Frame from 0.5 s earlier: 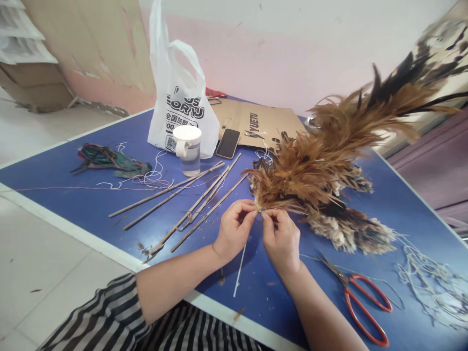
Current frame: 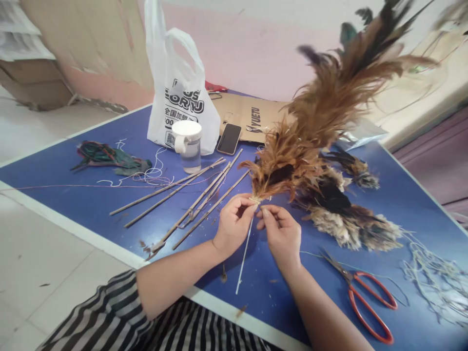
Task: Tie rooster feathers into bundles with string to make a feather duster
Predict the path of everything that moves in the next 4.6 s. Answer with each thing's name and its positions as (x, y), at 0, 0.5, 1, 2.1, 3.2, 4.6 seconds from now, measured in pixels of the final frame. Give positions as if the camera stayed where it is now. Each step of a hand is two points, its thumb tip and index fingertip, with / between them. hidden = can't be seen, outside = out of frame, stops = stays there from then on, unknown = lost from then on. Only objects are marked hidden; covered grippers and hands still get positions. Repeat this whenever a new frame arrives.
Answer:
brown and black feather duster: (322, 117) (333, 118) (335, 119) (327, 124) (359, 152) (342, 150)
left hand: (255, 208)/(257, 207) (258, 210)/(260, 209) (259, 212)/(261, 210) (253, 206)/(252, 196) (259, 214)/(264, 208) (265, 210)/(268, 205)
right hand: (264, 211)/(262, 210) (266, 212)/(262, 209) (266, 213)/(262, 211) (267, 218)/(268, 215) (257, 220)/(248, 217) unknown

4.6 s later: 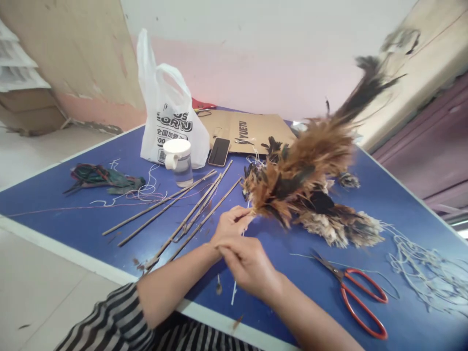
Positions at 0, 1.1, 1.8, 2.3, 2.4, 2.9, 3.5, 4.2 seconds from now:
brown and black feather duster: (314, 156) (277, 129) (279, 112) (310, 105) (304, 112) (278, 128) (267, 135) (303, 158)
red-handled scissors: (352, 288) (352, 288) (352, 288) (352, 288) (355, 286) (389, 293) (287, 227) (302, 234)
left hand: (254, 214)/(257, 210) (237, 200)/(241, 208) (244, 205)/(246, 203) (257, 196)/(255, 204) (257, 195)/(255, 200) (248, 199)/(249, 202) (247, 201)/(251, 204) (262, 217)/(263, 227)

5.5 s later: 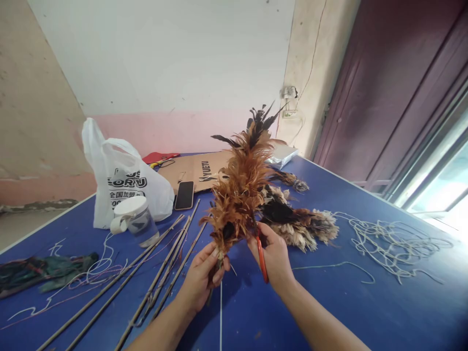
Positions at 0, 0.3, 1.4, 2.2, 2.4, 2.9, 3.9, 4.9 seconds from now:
brown and black feather duster: (241, 185) (247, 188) (229, 174) (248, 178) (247, 180) (248, 179) (235, 178) (241, 180)
red-handled scissors: (261, 253) (264, 249) (246, 265) (267, 251) (267, 253) (279, 246) (255, 262) (277, 252)
left hand: (220, 250)/(226, 250) (222, 252)/(227, 254) (217, 248)/(221, 260) (225, 253)/(229, 256) (225, 253)/(229, 254) (223, 251)/(225, 257) (215, 246)/(219, 252) (219, 250)/(222, 255)
right hand: (249, 237)/(246, 223) (253, 233)/(251, 221) (237, 249)/(237, 231) (248, 236)/(249, 223) (249, 234)/(252, 219) (259, 227)/(258, 213) (241, 246)/(238, 230) (257, 231)/(254, 218)

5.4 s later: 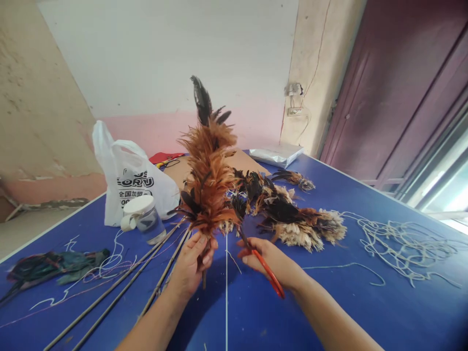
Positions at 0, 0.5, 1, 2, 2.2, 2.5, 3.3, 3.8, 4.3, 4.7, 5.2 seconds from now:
brown and black feather duster: (208, 168) (238, 186) (250, 185) (241, 185) (253, 187) (260, 190) (228, 170) (211, 177) (218, 183) (248, 189) (241, 182)
red-handled scissors: (262, 263) (266, 253) (278, 251) (272, 255) (283, 244) (288, 245) (274, 246) (259, 254) (249, 259) (268, 252) (265, 250)
left hand: (209, 237)/(212, 239) (225, 250)/(231, 263) (227, 253)/(234, 267) (222, 249)/(228, 250) (226, 253)/(233, 253) (227, 257)/(235, 259) (214, 239)/(212, 228) (211, 237)/(202, 233) (219, 245)/(211, 245) (230, 258)/(224, 242) (226, 255)/(217, 235)
right hand: (245, 261)/(237, 250) (252, 237)/(251, 219) (261, 228)/(260, 216) (254, 240)/(247, 226) (265, 228)/(261, 217) (269, 223)/(269, 215) (257, 230)/(257, 219) (248, 243)/(248, 228) (240, 249)/(242, 233) (251, 235)/(248, 229) (254, 234)/(255, 220)

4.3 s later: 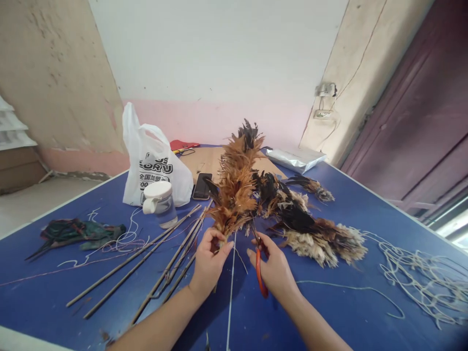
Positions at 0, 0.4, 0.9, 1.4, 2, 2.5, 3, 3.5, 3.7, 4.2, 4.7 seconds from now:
brown and black feather duster: (238, 180) (269, 191) (264, 182) (257, 177) (279, 183) (238, 158) (198, 156) (212, 136) (222, 149) (225, 164) (227, 170)
red-handled scissors: (259, 261) (284, 259) (280, 255) (256, 272) (295, 257) (282, 259) (269, 263) (267, 265) (268, 264) (266, 261) (265, 259)
left hand: (231, 243)/(224, 240) (241, 258)/(237, 240) (239, 254)/(232, 232) (231, 246)/(226, 234) (232, 252)/(230, 238) (223, 232)/(216, 222) (214, 241)/(214, 240) (217, 213)/(219, 214) (219, 202)/(221, 207) (221, 201)/(220, 205) (221, 205)/(218, 205)
right hand: (251, 250)/(254, 234) (266, 239)/(262, 232) (268, 238)/(270, 223) (252, 255)/(255, 233) (278, 239)/(280, 220) (268, 238)/(271, 224) (257, 244)/(259, 231) (254, 245)/(256, 233) stops

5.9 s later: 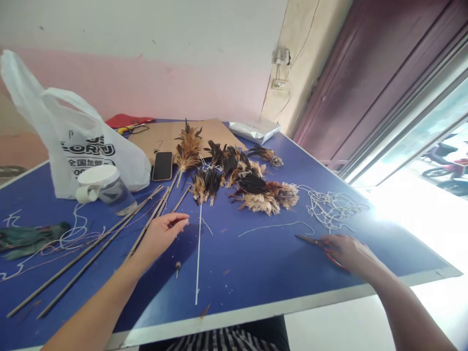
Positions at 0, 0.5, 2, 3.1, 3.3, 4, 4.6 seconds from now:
red-handled scissors: (326, 248) (335, 250) (327, 247) (318, 267) (313, 282) (290, 288) (272, 289)
long piece of white string: (279, 225) (279, 225) (279, 226) (262, 235) (262, 235) (262, 235) (268, 233)
short piece of white string: (207, 226) (207, 226) (207, 226) (209, 230) (209, 231) (237, 235) (225, 246)
left hand: (187, 222)/(188, 218) (212, 221)/(215, 218) (241, 232)/(242, 235) (214, 226)/(220, 223) (202, 226)/(207, 226) (231, 244)/(230, 243) (239, 237)/(238, 240)
right hand: (330, 248)/(325, 242) (265, 203)/(261, 203) (333, 259)/(324, 247) (325, 266)/(311, 245) (316, 268)/(298, 252) (287, 275)/(273, 264) (269, 283)/(255, 272)

